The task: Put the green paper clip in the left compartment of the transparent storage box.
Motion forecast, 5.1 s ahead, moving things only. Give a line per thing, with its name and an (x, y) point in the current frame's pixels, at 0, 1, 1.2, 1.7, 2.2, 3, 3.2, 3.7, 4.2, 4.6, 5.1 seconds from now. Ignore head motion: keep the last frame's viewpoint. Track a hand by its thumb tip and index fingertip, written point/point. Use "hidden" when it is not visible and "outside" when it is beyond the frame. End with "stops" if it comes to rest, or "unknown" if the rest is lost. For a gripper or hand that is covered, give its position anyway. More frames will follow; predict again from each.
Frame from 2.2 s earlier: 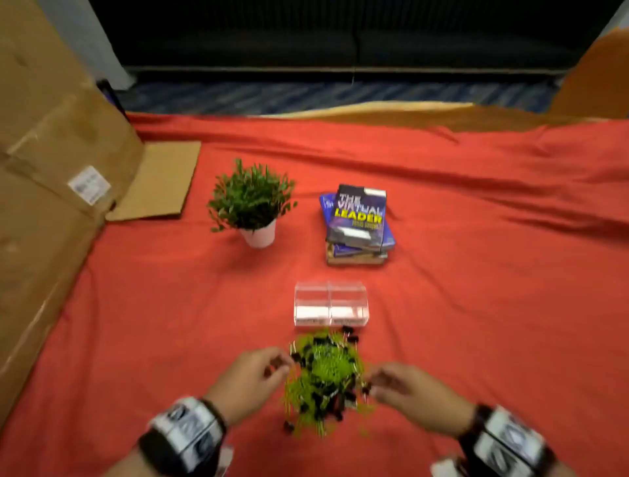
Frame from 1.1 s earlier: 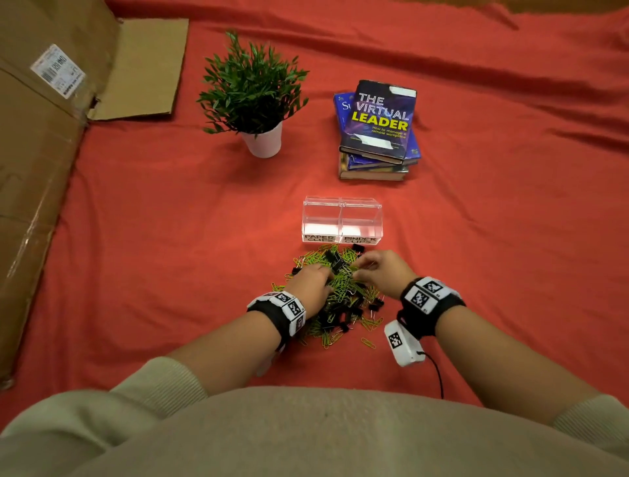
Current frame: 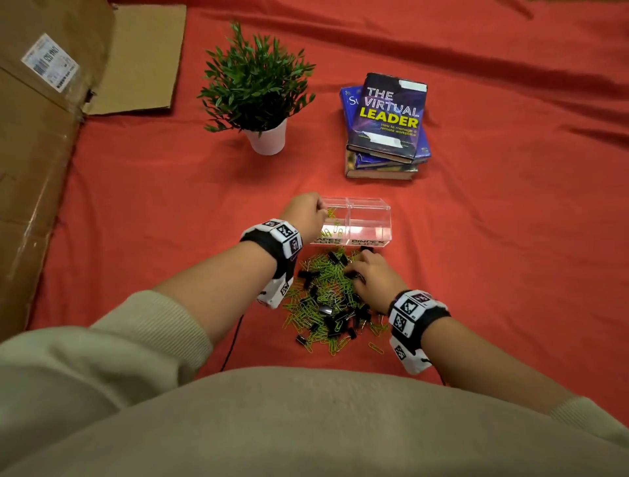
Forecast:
bunch of green paper clips: hidden hidden hidden (343, 236) (333, 227) hidden hidden hidden hidden hidden hidden
bunch of green paper clips: hidden hidden hidden hidden hidden hidden hidden (345, 242) (331, 224) hidden hidden
left hand: (325, 210)/(325, 214) (311, 275)/(308, 265) (319, 273)/(324, 249) (319, 271)/(323, 266) (315, 267)/(315, 266) (325, 232)/(333, 224) (316, 270)/(322, 265) (321, 281)/(328, 272) (315, 279)/(320, 276) (320, 281)/(320, 273) (314, 280)/(319, 278)
right hand: (356, 279)/(345, 269) (337, 280)/(328, 250) (342, 281)/(336, 267) (342, 243)/(342, 240) (340, 227)/(333, 222) (340, 282)/(332, 273) (339, 279)/(334, 274) (337, 235)/(338, 231) (336, 222)/(328, 213) (341, 284)/(342, 271) (343, 284)/(344, 277)

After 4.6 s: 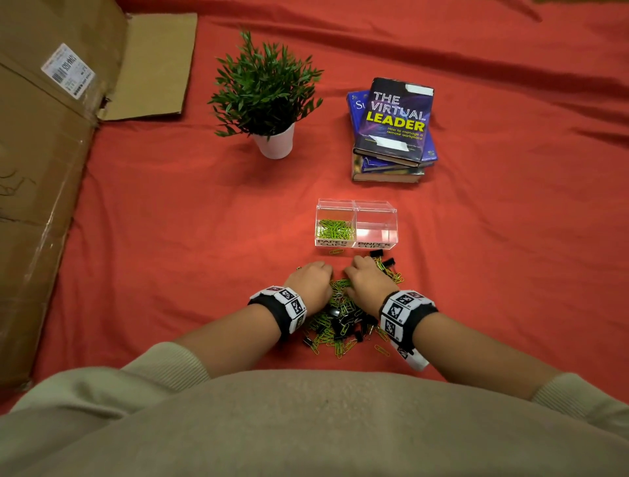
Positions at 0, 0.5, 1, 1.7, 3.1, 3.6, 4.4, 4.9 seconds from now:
left hand: (327, 283)/(327, 275) (321, 282)/(325, 280) (326, 278)/(325, 272) (338, 216)/(338, 213) (317, 280)/(323, 271) (345, 219)/(344, 218) (305, 277)/(304, 272) (302, 284)/(305, 272)
right hand: (348, 286)/(348, 273) (349, 286)/(350, 279) (337, 225)/(340, 222) (347, 279)/(346, 270) (346, 220)/(347, 222) (367, 272)/(357, 257) (339, 292)/(342, 282) (347, 291)/(345, 284)

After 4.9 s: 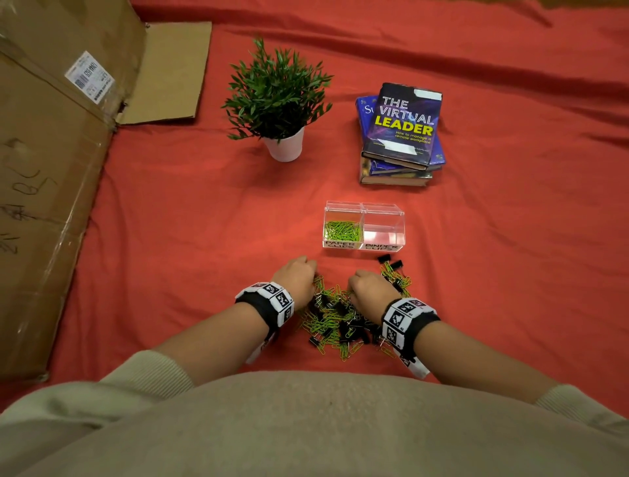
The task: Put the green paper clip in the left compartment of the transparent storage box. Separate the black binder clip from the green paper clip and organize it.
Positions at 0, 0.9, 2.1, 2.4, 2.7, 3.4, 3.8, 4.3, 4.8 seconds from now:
black binder clip: hidden hidden hidden hidden hidden (314, 290) (304, 273) (304, 264) (304, 264)
black binder clip: hidden hidden hidden hidden hidden hidden (304, 289) (314, 273) (312, 274)
left hand: (309, 285)/(313, 273) (318, 280)/(320, 279) (324, 273)/(328, 272) (318, 312)/(313, 293) (312, 292)/(318, 287) (316, 286)/(316, 285) (302, 270)/(299, 264) (317, 275)/(312, 273) (316, 307)/(320, 301)
right hand: (354, 292)/(352, 285) (350, 220)/(346, 221) (355, 287)/(353, 282) (339, 311)/(335, 299) (359, 282)/(359, 282) (345, 284)/(339, 285) (374, 265)/(365, 258) (377, 283)/(369, 280) (372, 297)/(369, 295)

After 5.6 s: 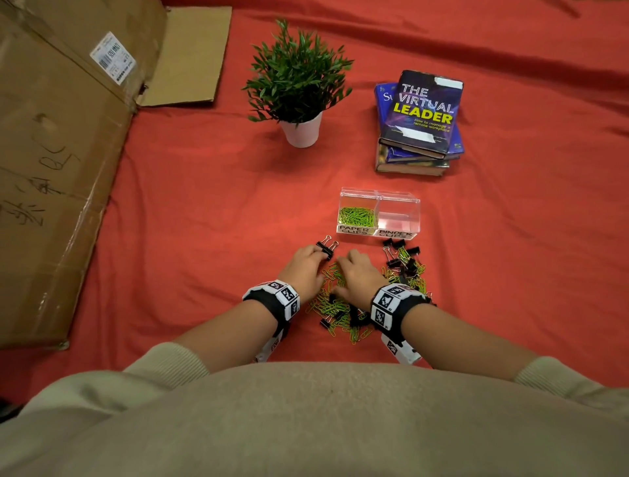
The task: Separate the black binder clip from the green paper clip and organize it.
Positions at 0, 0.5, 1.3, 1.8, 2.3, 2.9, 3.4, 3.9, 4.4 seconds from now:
bunch of green paper clips: hidden (343, 283) (351, 213) hidden hidden hidden hidden hidden hidden
bunch of green paper clips: hidden hidden hidden (332, 250) (361, 210) hidden hidden hidden hidden
left hand: (321, 273)/(327, 253) (322, 293)/(324, 264) (313, 282)/(312, 281) (330, 252)/(332, 251) (358, 213)/(360, 208) (335, 281)/(339, 276) (325, 280)/(327, 276) (296, 272)/(309, 270) (310, 309)/(303, 287)
right hand: (332, 288)/(338, 259) (346, 285)/(342, 281) (354, 220)/(350, 208) (355, 295)/(352, 285) (361, 267)/(365, 271) (360, 239)/(357, 233) (358, 305)/(360, 295) (329, 301)/(331, 293) (353, 286)/(350, 270)

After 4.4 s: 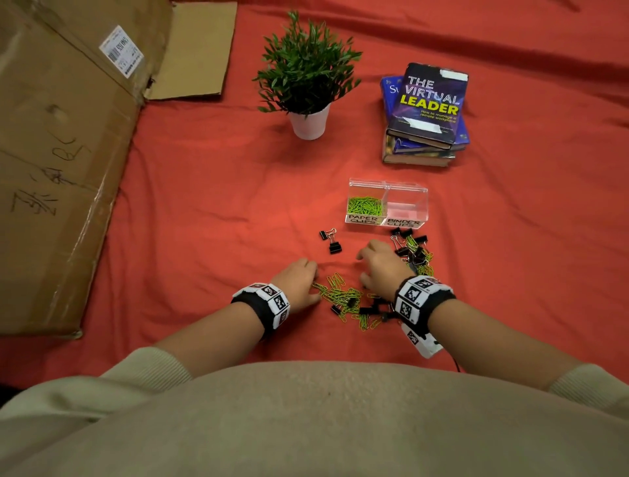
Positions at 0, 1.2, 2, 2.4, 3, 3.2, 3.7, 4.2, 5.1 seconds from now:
bunch of green paper clips: hidden (324, 281) (362, 203) hidden hidden hidden hidden hidden hidden
bunch of green paper clips: hidden hidden hidden hidden (335, 299) (335, 299) hidden hidden (331, 267)
left hand: (321, 296)/(313, 276) (317, 279)/(318, 276) (360, 207)/(366, 198) (306, 281)/(312, 275) (316, 282)/(321, 278) (327, 289)/(339, 283) (331, 294)/(331, 289) (330, 286)/(333, 283) (331, 260)/(328, 262)
right hand: (363, 273)/(359, 258) (371, 193)/(367, 193) (375, 283)/(365, 281) (362, 295)/(347, 292) (371, 265)/(366, 268) (379, 261)/(371, 265) (382, 299)/(376, 299) (375, 298)/(362, 286) (373, 201)/(372, 197)

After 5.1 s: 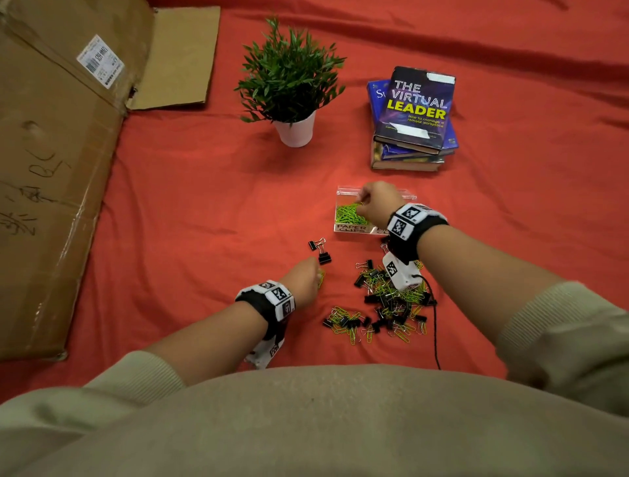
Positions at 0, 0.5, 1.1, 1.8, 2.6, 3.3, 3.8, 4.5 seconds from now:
black binder clip: hidden hidden hidden (343, 324) (335, 302) (329, 283) stops
bunch of green paper clips: (319, 279) (364, 209) hidden hidden hidden hidden hidden hidden
left hand: (319, 272)/(317, 274) (357, 211)/(356, 207) (336, 329)/(332, 310) (342, 317)/(341, 302) (333, 297)/(333, 282) (338, 325)/(334, 323) (335, 321)/(335, 316) (356, 209)/(357, 205)
right hand: (361, 210)/(360, 207) (370, 296)/(371, 280) (357, 331)/(352, 319) (367, 318)/(365, 313) (363, 327)/(351, 311) (364, 338)/(360, 339) (367, 229)/(365, 228) (381, 336)/(375, 336)

